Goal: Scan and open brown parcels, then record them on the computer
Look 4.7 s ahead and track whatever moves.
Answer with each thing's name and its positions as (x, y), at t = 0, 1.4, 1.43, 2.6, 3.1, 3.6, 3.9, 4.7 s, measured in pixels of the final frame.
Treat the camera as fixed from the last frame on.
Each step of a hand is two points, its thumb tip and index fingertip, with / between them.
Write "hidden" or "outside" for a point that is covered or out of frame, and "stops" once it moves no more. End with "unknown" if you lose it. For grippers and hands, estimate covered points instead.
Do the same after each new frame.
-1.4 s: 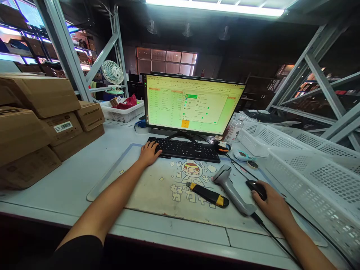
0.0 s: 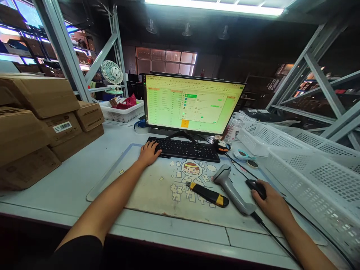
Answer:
black computer mouse: (256, 189) (263, 194) stops
right hand: (252, 189)/(253, 181) (165, 149)/(168, 144) (165, 149)/(168, 144) (170, 152)/(174, 147) (162, 148)/(166, 143) (172, 148)/(177, 145) (172, 149)/(177, 145) (168, 149)/(172, 144)

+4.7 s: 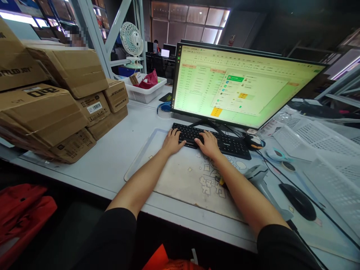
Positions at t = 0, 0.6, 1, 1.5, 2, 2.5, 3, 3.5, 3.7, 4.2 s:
black computer mouse: (298, 201) (298, 201) (298, 201) (298, 201) (298, 201) (298, 201) (298, 201) (293, 195) stops
left hand: (184, 141)/(180, 132) (185, 141)/(180, 133) (185, 141)/(180, 132) (192, 142)/(187, 131) (191, 141)/(185, 132) (188, 141)/(183, 132) (186, 140)/(181, 131) (188, 140)/(183, 131) stops
right hand: (195, 139)/(198, 134) (196, 143)/(199, 137) (193, 142)/(196, 137) (199, 143)/(201, 138) (270, 177)/(269, 167) (259, 163)/(255, 152) (194, 144)/(197, 138) (287, 182)/(286, 175) (297, 197)/(297, 190) (291, 197)/(290, 188)

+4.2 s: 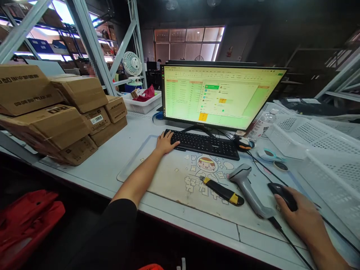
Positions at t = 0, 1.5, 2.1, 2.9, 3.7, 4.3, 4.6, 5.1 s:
black computer mouse: (283, 197) (293, 202) (292, 202) (291, 201) (285, 198) (280, 197) (279, 196) (283, 199)
left hand: (178, 141)/(173, 132) (178, 142)/(174, 134) (179, 142)/(175, 134) (180, 140)/(175, 133) (177, 141)/(173, 135) (164, 137)/(164, 130) (168, 140)/(171, 130) (173, 137)/(173, 132)
right hand: (276, 194)/(278, 186) (238, 158)/(238, 152) (289, 202)/(293, 196) (283, 201)/(289, 191) (277, 196)/(279, 185) (275, 194)/(279, 184) (276, 195)/(278, 184) (277, 195)/(276, 184)

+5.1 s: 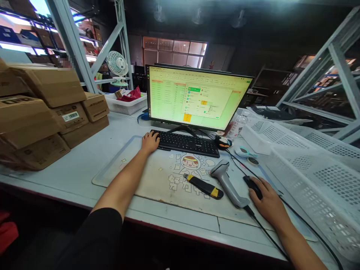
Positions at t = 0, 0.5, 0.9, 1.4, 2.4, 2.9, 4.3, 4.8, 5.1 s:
left hand: (157, 136)/(158, 132) (160, 138)/(159, 134) (160, 138)/(159, 134) (160, 138)/(159, 134) (161, 138)/(159, 134) (161, 138)/(159, 134) (149, 137)/(153, 129) (155, 140)/(159, 133) (155, 139)/(158, 133)

